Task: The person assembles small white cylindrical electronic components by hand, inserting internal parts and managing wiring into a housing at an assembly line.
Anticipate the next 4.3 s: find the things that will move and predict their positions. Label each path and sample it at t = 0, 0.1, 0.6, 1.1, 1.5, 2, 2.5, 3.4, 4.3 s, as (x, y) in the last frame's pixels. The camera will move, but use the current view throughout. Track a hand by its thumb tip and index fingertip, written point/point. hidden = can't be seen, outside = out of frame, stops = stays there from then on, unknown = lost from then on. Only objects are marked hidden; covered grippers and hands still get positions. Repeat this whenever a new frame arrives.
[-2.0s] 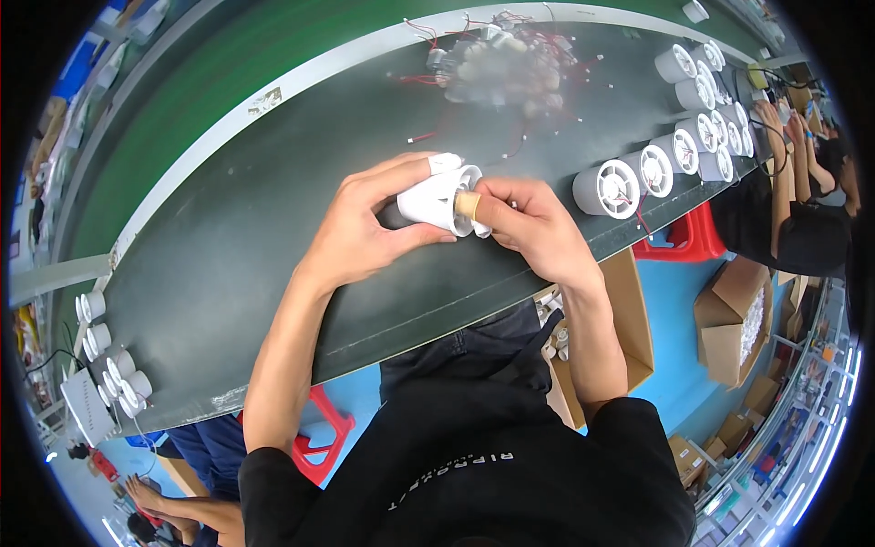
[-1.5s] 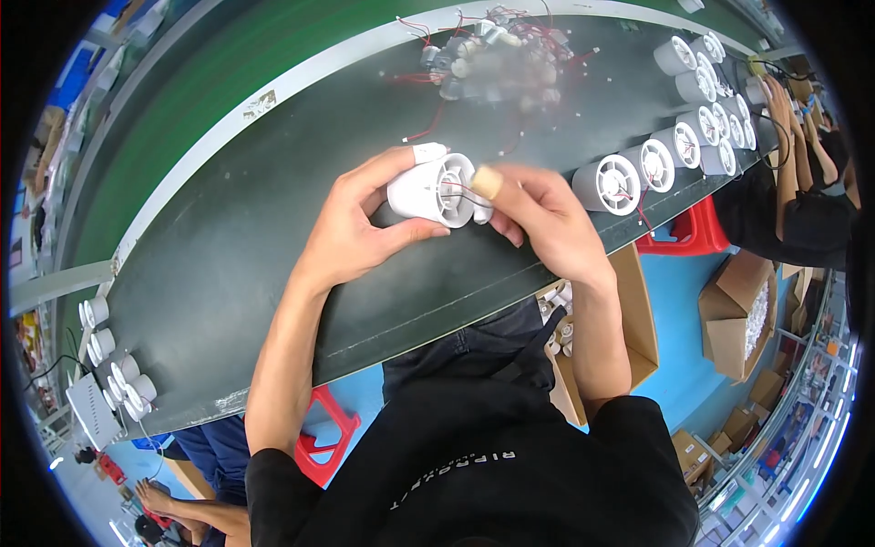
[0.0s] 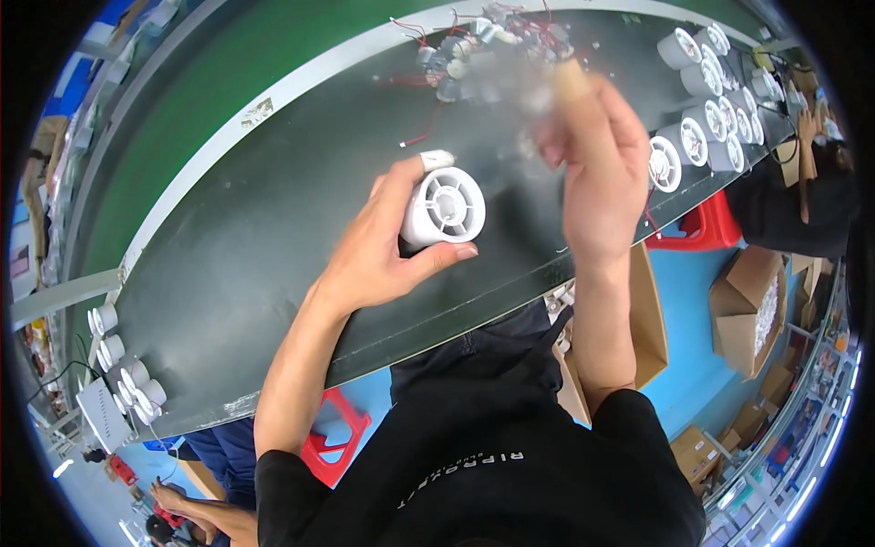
white cylindrical housing: (444, 208) (444, 206) (491, 226) (627, 321) hidden hidden hidden hidden hidden
white cylindrical housing: (660, 164) (660, 164) (660, 164) (638, 197) (573, 219) (520, 225) (497, 233) (464, 250) (461, 251)
small motor with red and black wires: (660, 164) (660, 164) (660, 164) (637, 196) (570, 215) (519, 221) (499, 234) (467, 245) (472, 165)
left hand: (466, 253)/(440, 157) (467, 251)/(442, 158) (497, 268)/(480, 162) (613, 223)/(618, 150) (501, 211)/(549, 143) (464, 237)/(462, 180) (466, 227)/(451, 180) (504, 254)/(445, 145) (503, 255)/(459, 158)
right hand: (567, 76)/(536, 97) (554, 28)/(530, 52) (478, 262)/(517, 157) (636, 326)/(659, 294) (564, 245)/(572, 191) (510, 245)/(527, 185) (523, 232)/(516, 206) (501, 227)/(509, 184) (535, 107)/(586, 58)

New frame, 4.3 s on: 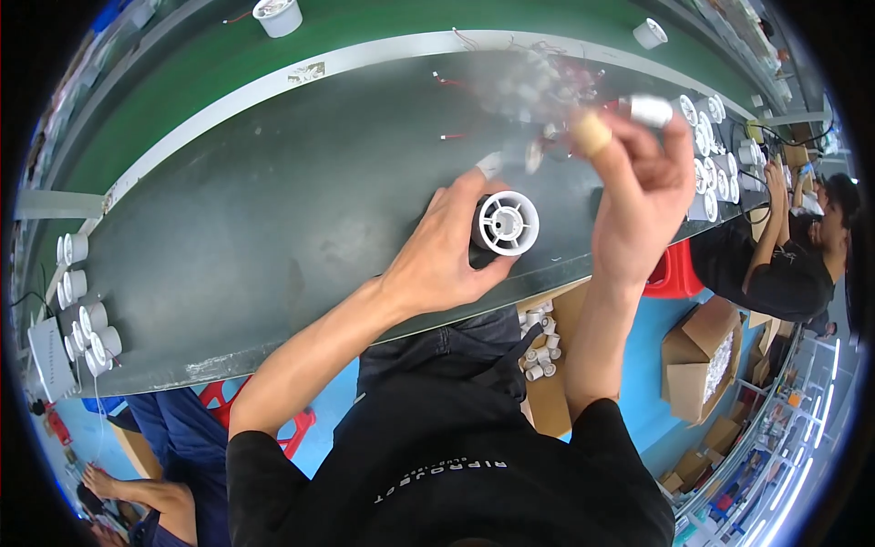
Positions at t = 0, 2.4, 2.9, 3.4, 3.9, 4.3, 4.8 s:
white cylindrical housing: hidden (526, 213) (508, 214) (510, 216) (516, 216) (516, 217) (612, 318)
small motor with red and black wires: hidden hidden (516, 213) (517, 215) (551, 230) (516, 174) (483, 128)
left hand: (505, 252)/(491, 158) (503, 234)/(520, 175) (524, 250)/(510, 151) (521, 248)/(506, 151) (525, 247)/(510, 150) (518, 251)/(512, 157) (525, 273)/(536, 203)
right hand: (581, 128)/(621, 103) (543, 231)/(542, 217) (532, 219)/(552, 208) (529, 231)/(536, 214) (600, 199)/(648, 194) (583, 99)/(607, 87) (612, 318)/(626, 294)

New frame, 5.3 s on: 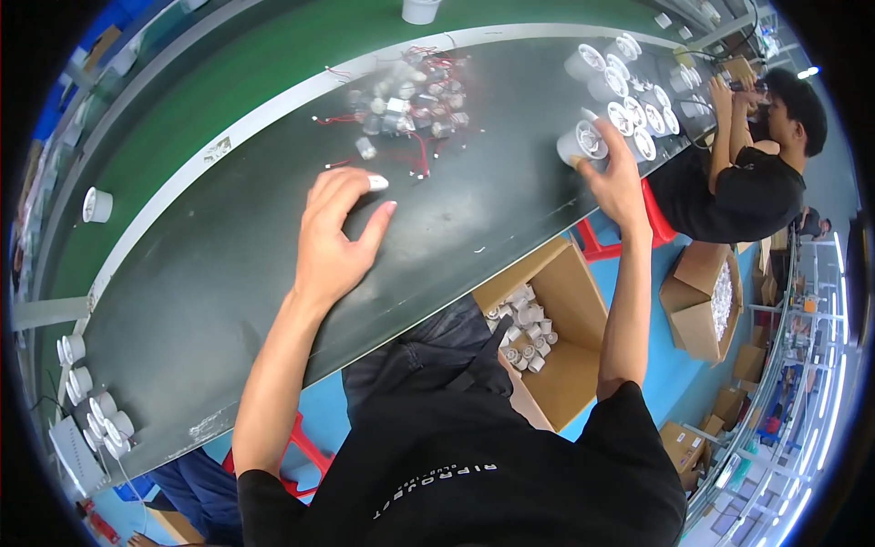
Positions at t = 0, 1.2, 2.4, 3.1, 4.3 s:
white cylindrical housing: (582, 142) (440, 225) (423, 231) (413, 234) (410, 235)
small motor with red and black wires: (591, 139) (442, 224) (421, 230) (411, 232) hidden
left hand: (391, 209)/(384, 183) (430, 250)/(421, 247) (453, 261)/(407, 175) (451, 260)/(404, 175) (438, 262)/(413, 204)
right hand: (580, 159)/(596, 121) (480, 231)/(467, 219) (476, 212)/(482, 190) (446, 232)/(462, 187) (461, 242)/(455, 227)

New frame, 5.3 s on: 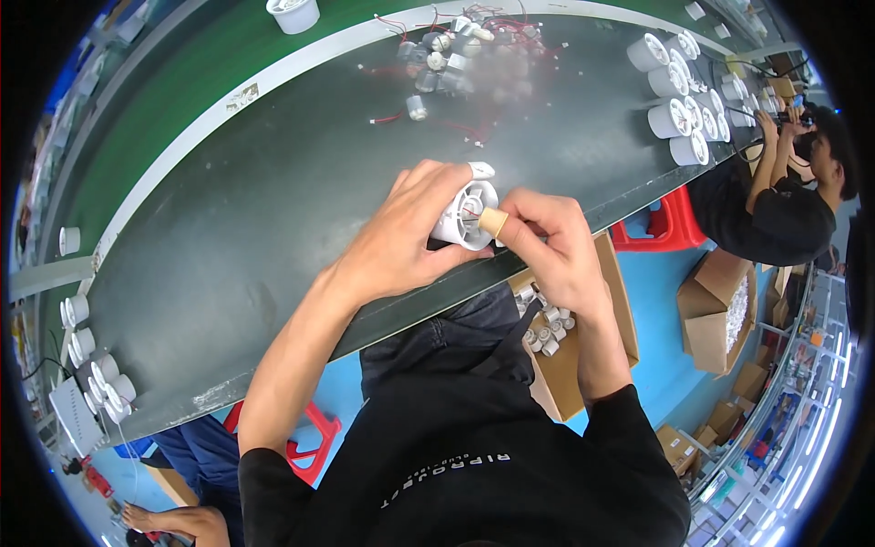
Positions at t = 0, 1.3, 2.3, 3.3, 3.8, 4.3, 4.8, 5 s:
small motor with red and black wires: (472, 212) (469, 200) (467, 195) (464, 203) (462, 210) (454, 206) stops
left hand: (482, 256)/(483, 173) (468, 231)/(482, 163) (470, 232)/(477, 158) (447, 235)/(452, 140) (450, 192)/(478, 136) (436, 191)/(449, 121) (436, 186)/(431, 111) (435, 185)/(427, 113)
right hand: (490, 218)/(497, 230) (481, 207)/(482, 226) (476, 197)/(478, 214) (470, 249)/(486, 151) (439, 244)/(466, 173) (434, 240)/(469, 175) stops

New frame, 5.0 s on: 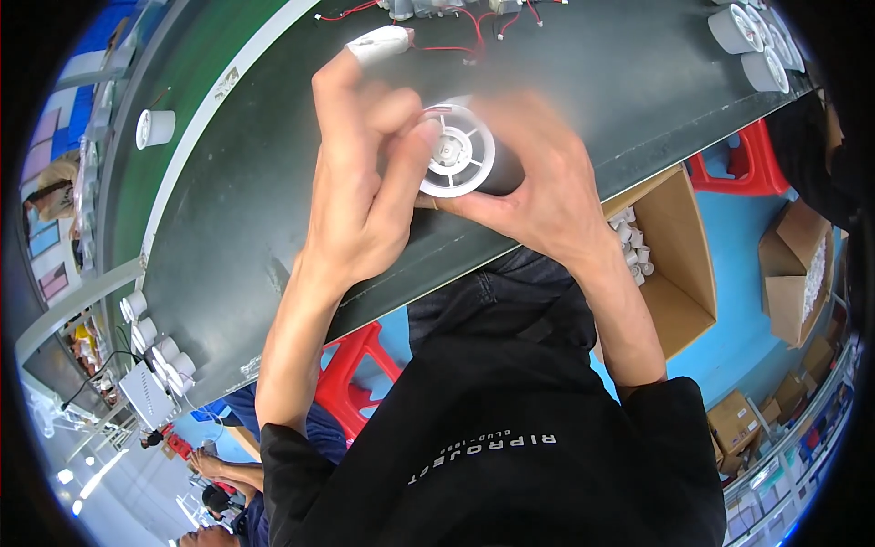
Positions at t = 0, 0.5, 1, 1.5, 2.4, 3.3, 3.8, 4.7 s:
white cylindrical housing: (458, 150) (458, 150) (456, 151) (456, 151) (455, 153) (300, 121) (236, 96) (236, 100)
white cylindrical housing: (734, 29) (734, 29) (734, 29) (734, 29) (734, 29) (714, 34) (703, 30) (460, 139)
small motor with red and black wires: (450, 149) (448, 148) (446, 151) (448, 150) (447, 153) (288, 119) (227, 97) (226, 97)
left hand: (419, 126)/(384, 44) (419, 125)/(387, 44) (433, 113)/(370, 29) (429, 115)/(369, 34) (420, 122)/(377, 50) (320, 130)/(229, 77) (243, 95)/(182, 82) (444, 156)/(378, 46)

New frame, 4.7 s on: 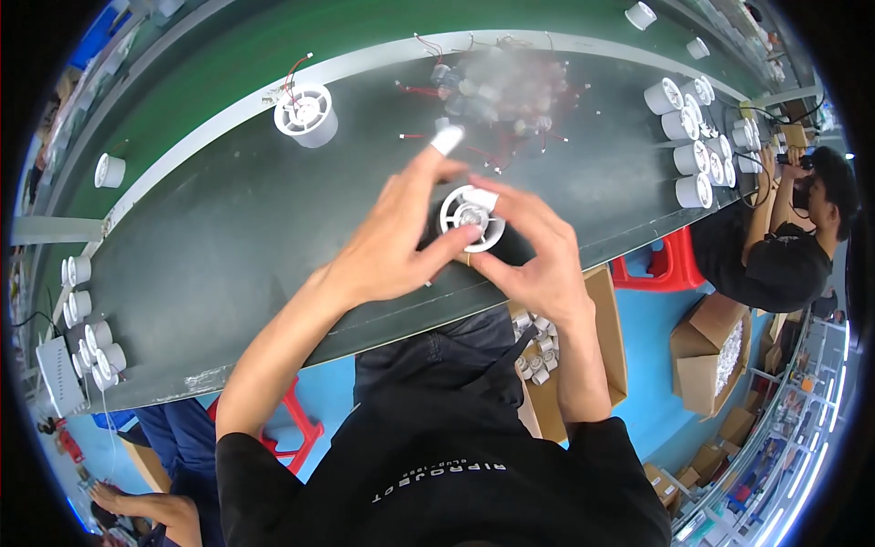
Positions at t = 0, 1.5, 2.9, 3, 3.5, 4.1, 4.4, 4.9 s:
white cylindrical housing: (473, 219) (453, 217) (460, 216) (463, 216) (457, 216) (460, 242) (478, 245) (447, 229)
left hand: (461, 228)/(446, 132) (482, 251)/(459, 155) (480, 252)/(468, 163) (481, 251)/(471, 163) (469, 252)/(468, 163) (476, 281)/(473, 178) (500, 292)/(483, 206) (454, 260)/(475, 185)
right hand: (470, 250)/(480, 196) (484, 228)/(482, 211) (509, 190)/(540, 176) (512, 190)/(541, 186) (511, 222)/(518, 205) (501, 234)/(500, 257) (523, 203)/(495, 220) (486, 214)/(469, 234)

